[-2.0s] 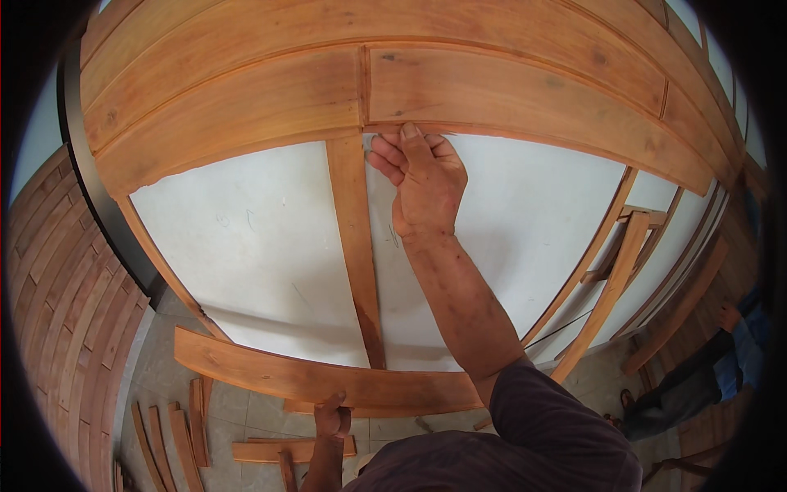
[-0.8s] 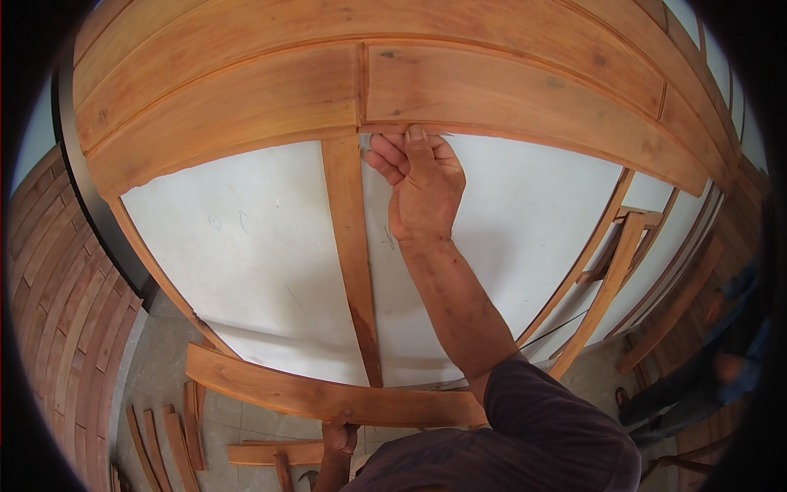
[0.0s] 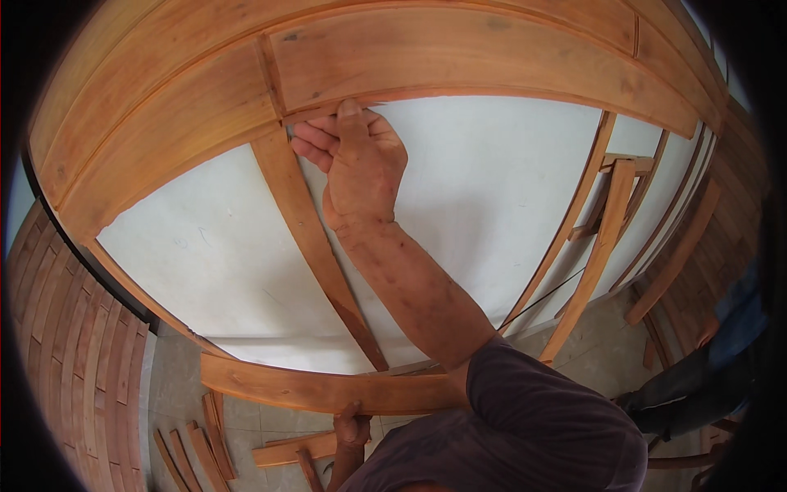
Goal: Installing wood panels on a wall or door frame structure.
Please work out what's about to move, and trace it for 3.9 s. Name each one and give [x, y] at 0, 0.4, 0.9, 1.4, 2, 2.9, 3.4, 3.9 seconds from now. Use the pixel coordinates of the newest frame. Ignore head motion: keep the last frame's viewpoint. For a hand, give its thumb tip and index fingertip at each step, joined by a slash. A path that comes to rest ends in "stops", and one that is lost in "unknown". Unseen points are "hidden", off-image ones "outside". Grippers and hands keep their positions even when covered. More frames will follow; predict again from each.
long wide wooden plank: [338, 392] [342, 396] [331, 382] [322, 354] [321, 217] [308, 237] [484, 337] [490, 342]
small thin wood strip: [334, 111] [330, 111] [340, 111] [340, 109] [442, 278] [507, 212] [520, 307] [520, 326]
left hand: [358, 403]/[353, 389] [361, 405]/[357, 392] [345, 391]/[341, 376] [304, 363]/[302, 343] [230, 255]/[230, 231] [224, 276]/[248, 261] [394, 405]/[413, 405] [345, 466]/[339, 471]
right hand: [352, 101]/[333, 117] [341, 104]/[331, 121] [348, 105]/[337, 114] [343, 104]/[346, 112] [457, 263]/[451, 263] [532, 218]/[519, 207] [536, 302]/[530, 305] [528, 325]/[522, 325]

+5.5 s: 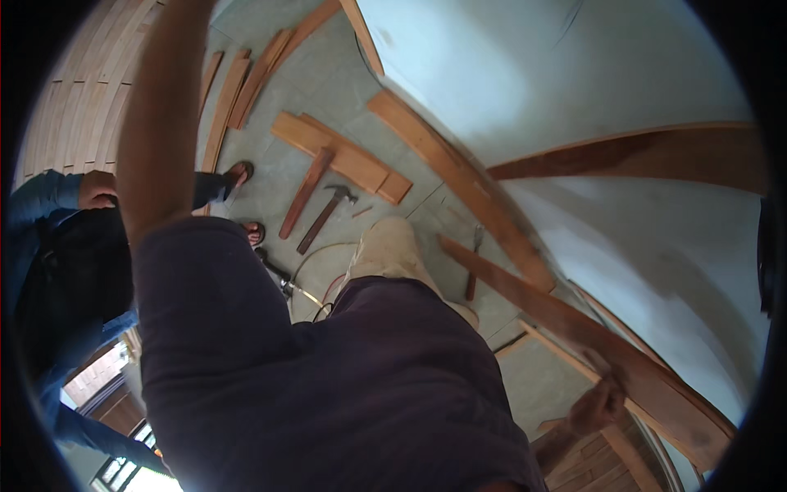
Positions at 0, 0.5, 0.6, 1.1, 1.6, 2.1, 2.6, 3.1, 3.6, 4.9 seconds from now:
long wide wooden plank: [588, 335] [550, 334] [551, 346] [554, 401] [581, 385] [586, 377] [587, 378] [591, 378] [582, 383] [724, 352]
small thin wood strip: hidden [602, 407] [592, 436] hidden hidden hidden hidden hidden hidden [676, 423]
claw hammer with wooden handle: [323, 216] [326, 218] [341, 208] [328, 224] hidden hidden hidden hidden [273, 160] hidden
left hand: outside [327, 231]/[320, 221] [328, 219]/[322, 211] [347, 212]/[346, 210] unknown
right hand: [606, 380]/[602, 377] [602, 428]/[612, 411] [587, 453]/[600, 439] [539, 421]/[548, 414] [569, 400]/[569, 403] [579, 397]/[577, 400] [581, 399]/[579, 400] [585, 399]/[583, 399] [573, 404]/[572, 405] [659, 446]/[676, 437]

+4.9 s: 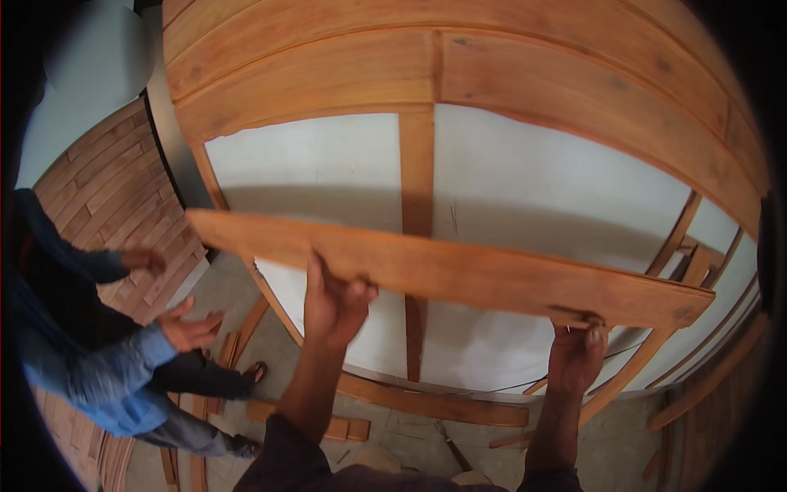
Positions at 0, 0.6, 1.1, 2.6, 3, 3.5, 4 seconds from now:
long wide wooden plank: [453, 272] [403, 195] [394, 183] [425, 151] [436, 155] [439, 158] [431, 157]
small thin wood strip: [578, 315] [577, 258] [579, 248] [559, 196] [575, 180] [539, 141] [489, 106]
left hand: [307, 257]/[343, 241] [285, 182]/[324, 164] [287, 172]/[326, 159] [286, 161]/[334, 177] [331, 179]/[359, 189] [334, 166]/[370, 179] [337, 169]/[373, 181]
right hand: [597, 333]/[596, 314] [600, 268]/[591, 250] [602, 263]/[594, 244] [566, 206]/[566, 194] [579, 190]/[586, 180] [567, 159]/[569, 142] [535, 131]/[531, 119]

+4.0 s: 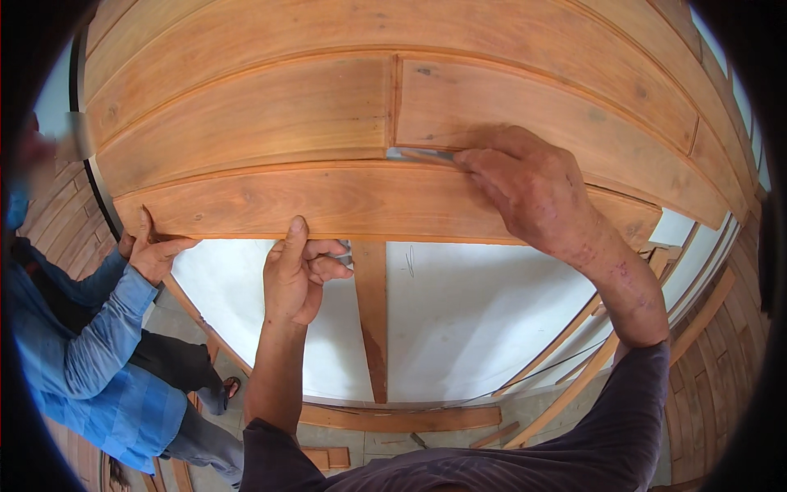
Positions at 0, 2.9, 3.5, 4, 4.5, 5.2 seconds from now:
long wide wooden plank: [381, 200] hidden [333, 100] [321, 174] [318, 188] [295, 181]
small thin wood strip: [437, 155] hidden [577, 101] [584, 147] [574, 152] [554, 143]
black pneumatic nail gun: hidden outside outside [243, 406] [177, 364] [121, 286]
left hand: [291, 219]/[327, 227] outside [184, 357]/[188, 361] [245, 394]/[248, 390] [166, 359]/[162, 346] [113, 276]/[115, 273]

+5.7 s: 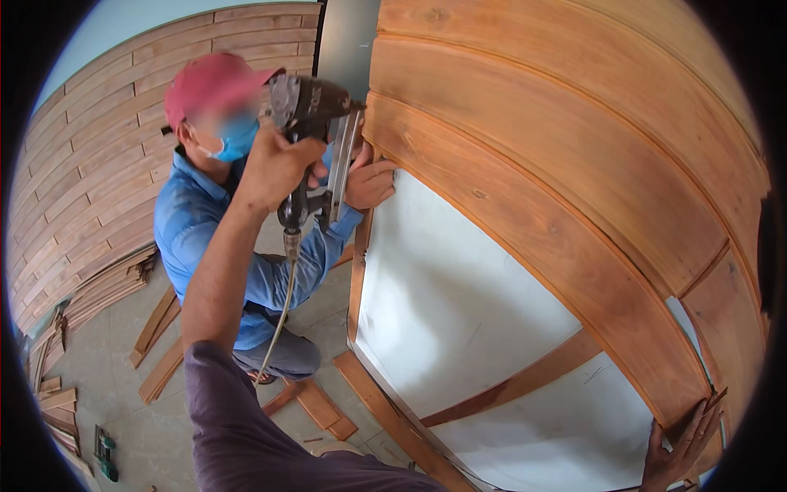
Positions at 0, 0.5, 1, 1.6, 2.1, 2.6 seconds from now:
black pneumatic nail gun: [310, 141] [316, 107] [316, 111] [300, 135] [311, 88] [319, 107]
left hand: [323, 142]/[325, 147] [328, 110]/[327, 121] [330, 114]/[331, 119] [309, 139]/[317, 136] [322, 87]/[319, 99] [331, 103]/[331, 112]
right hand: [658, 415]/[707, 397] [658, 416]/[706, 399] [673, 417]/[709, 398] [660, 414]/[710, 393] [666, 418]/[711, 394] [677, 416]/[712, 397]

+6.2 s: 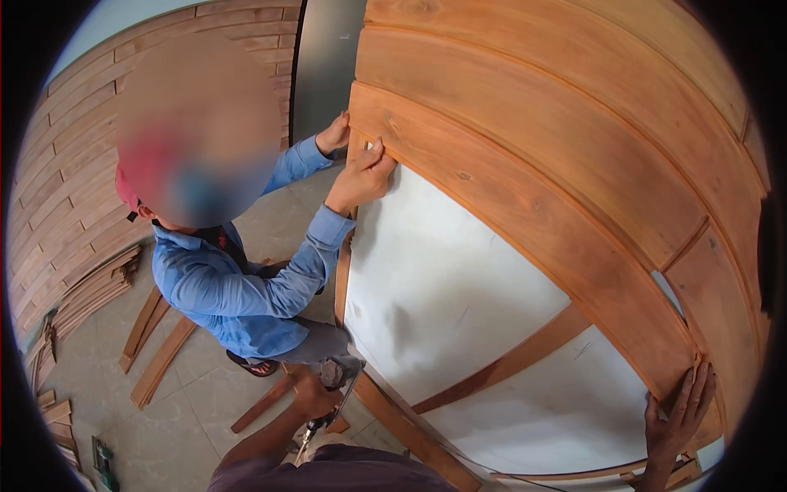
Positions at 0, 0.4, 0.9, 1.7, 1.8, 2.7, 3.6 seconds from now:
long wide wooden plank: [539, 219] [538, 212] [538, 211] [537, 215] [537, 216] [535, 220] [604, 272]
black pneumatic nail gun: [332, 387] [296, 312] [308, 99] [307, 126] [305, 134] [305, 122] hidden
left hand: [337, 395]/[335, 396] [305, 321]/[308, 300] [316, 90]/[319, 99] [317, 121]/[327, 124] [316, 125]/[326, 127] [309, 123]/[316, 123] [296, 193]/[312, 195]

